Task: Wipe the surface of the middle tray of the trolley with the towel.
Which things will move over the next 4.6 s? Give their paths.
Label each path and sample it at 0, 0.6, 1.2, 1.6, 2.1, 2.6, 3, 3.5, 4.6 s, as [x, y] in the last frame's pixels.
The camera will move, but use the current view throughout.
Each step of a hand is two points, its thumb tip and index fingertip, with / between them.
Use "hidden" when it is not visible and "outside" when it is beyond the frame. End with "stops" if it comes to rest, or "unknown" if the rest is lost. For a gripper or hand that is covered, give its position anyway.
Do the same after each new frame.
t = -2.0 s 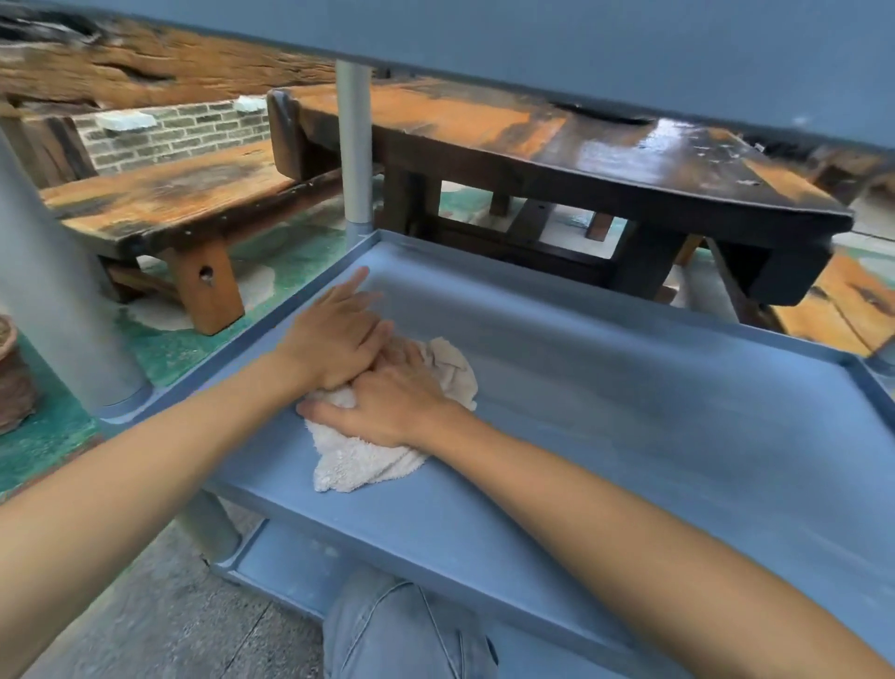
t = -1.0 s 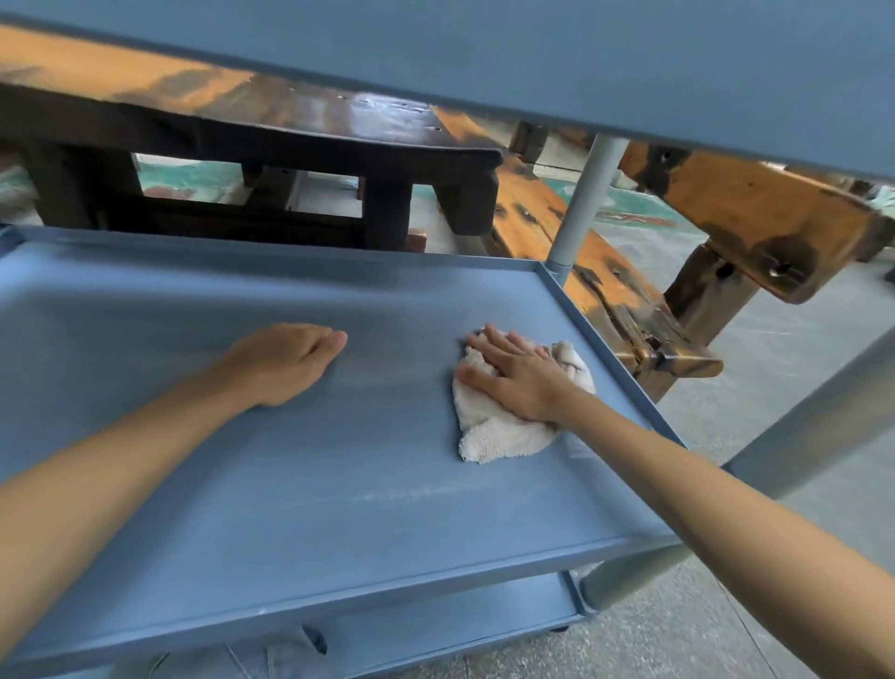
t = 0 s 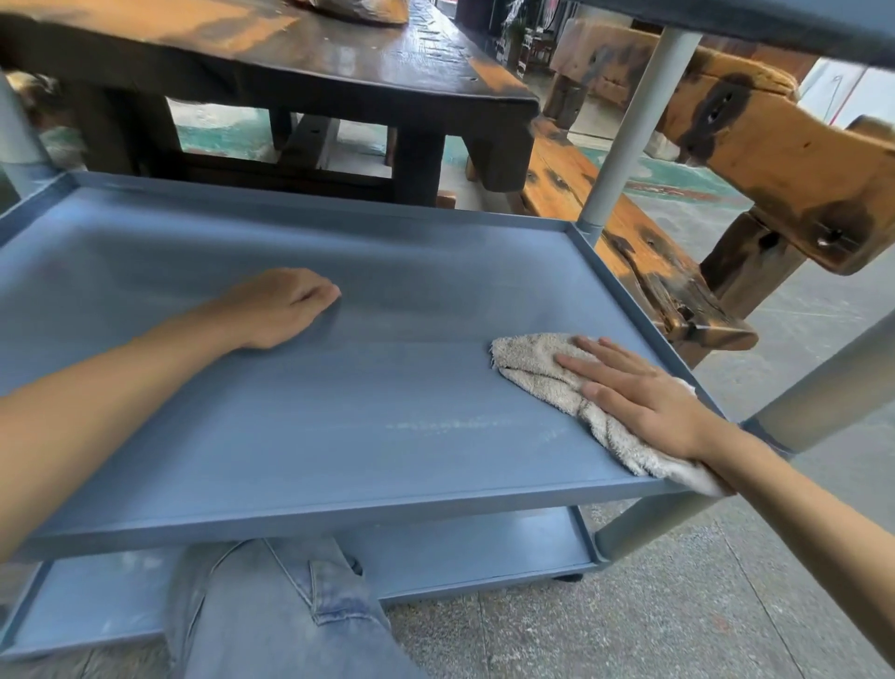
white towel: [601, 403] [445, 411] [85, 428] outside [116, 499] [452, 477] [637, 460] [694, 427] [497, 583]
left hand: [332, 285]/[326, 306] [229, 232]/[273, 277] outside/[3, 212] outside outside/[50, 289] [354, 244]/[379, 312] [585, 393]/[578, 401] [523, 361]/[520, 373] unknown
right hand: [588, 387]/[560, 358] [390, 371]/[431, 335] outside outside [78, 546]/[1, 511] [465, 501]/[431, 476] [652, 474]/[653, 463] [690, 399]/[737, 420] [476, 613]/[471, 613]

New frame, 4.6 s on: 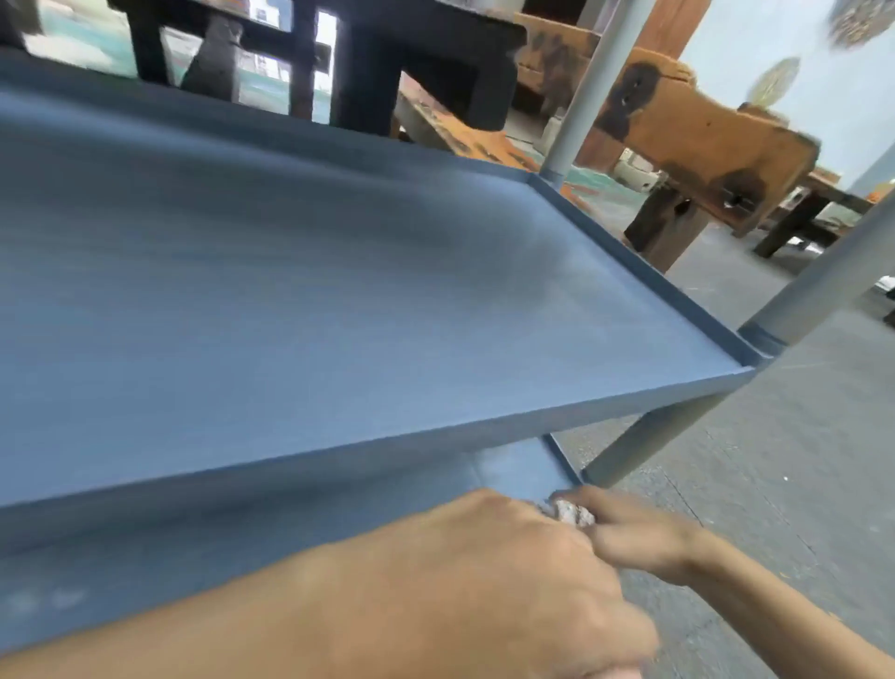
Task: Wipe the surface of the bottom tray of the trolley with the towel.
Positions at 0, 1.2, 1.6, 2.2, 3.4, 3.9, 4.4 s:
white towel: [571, 514] hidden hidden [169, 583] [188, 604] [162, 618] [156, 618]

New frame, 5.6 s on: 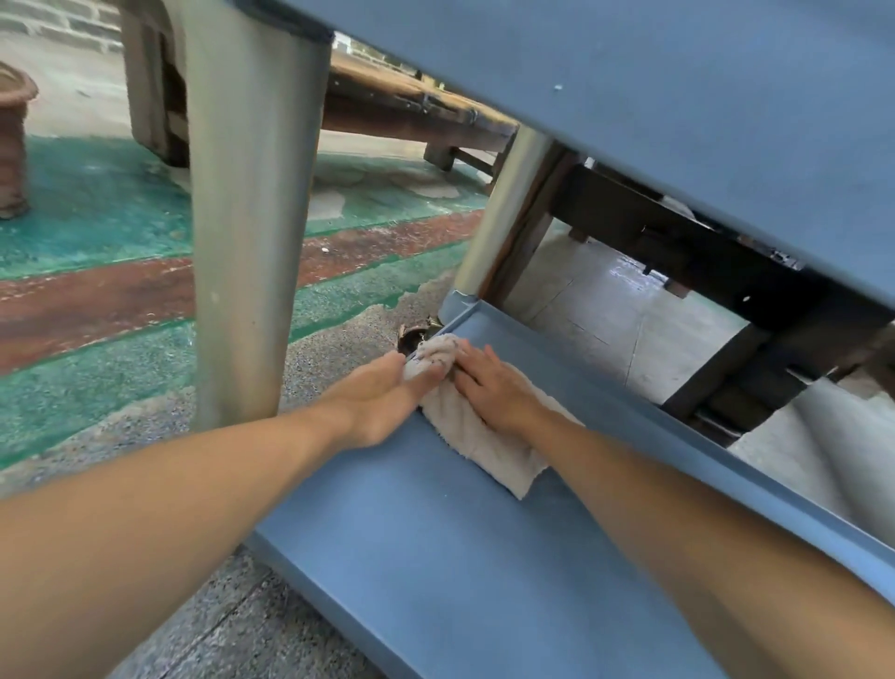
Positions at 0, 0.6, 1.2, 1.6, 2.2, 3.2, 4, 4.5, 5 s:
white towel: [487, 416] [510, 374] [641, 440] [806, 556] outside outside [704, 580] [556, 458] [475, 480]
left hand: [446, 357]/[425, 387] [468, 434]/[449, 379] [502, 427]/[447, 396] [569, 472]/[546, 462] [736, 661]/[731, 638] [637, 556]/[644, 539] [463, 371]/[418, 370] [409, 357]/[433, 322] [451, 351]/[429, 354]
right hand: [453, 372]/[449, 347] [475, 364]/[477, 336] [633, 423]/[635, 409] [783, 527]/[767, 503] outside outside unknown

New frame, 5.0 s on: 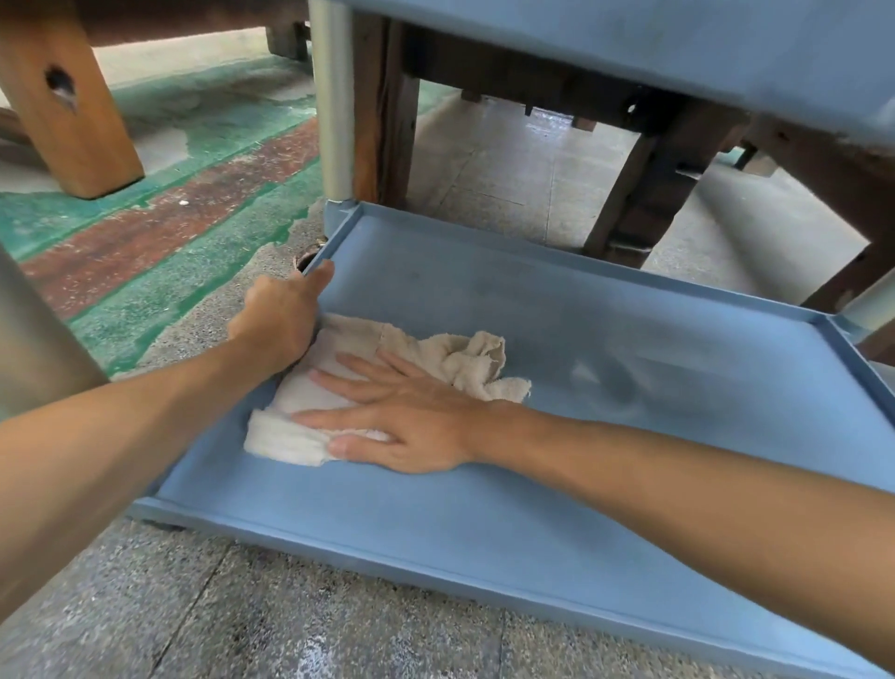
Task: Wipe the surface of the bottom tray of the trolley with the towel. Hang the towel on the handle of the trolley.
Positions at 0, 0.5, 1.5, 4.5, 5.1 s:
white towel: [380, 385] [447, 450] [647, 468] outside hidden
left hand: [323, 269]/[310, 280] [374, 343]/[375, 332] [546, 378]/[554, 373] outside unknown
right hand: [335, 441]/[297, 413] [514, 534]/[473, 538] [622, 447]/[619, 397] outside unknown

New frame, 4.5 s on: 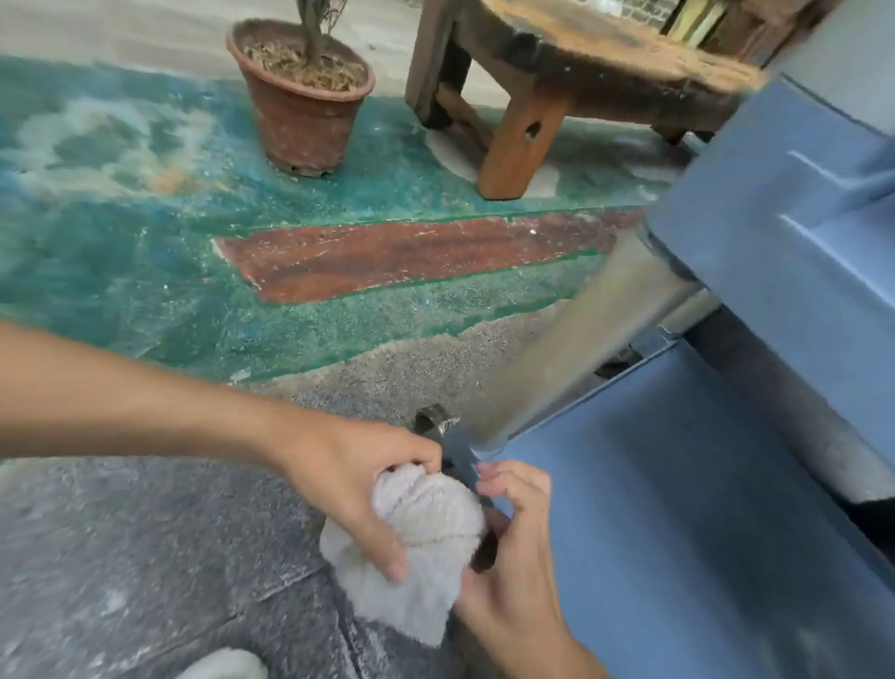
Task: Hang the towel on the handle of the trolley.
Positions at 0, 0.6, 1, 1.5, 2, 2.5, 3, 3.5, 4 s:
white towel: [408, 546] [283, 338] hidden hidden hidden hidden hidden hidden hidden
left hand: [398, 584]/[419, 513] [210, 329]/[277, 287] unknown
right hand: [427, 550]/[457, 480] [389, 354]/[339, 306] unknown

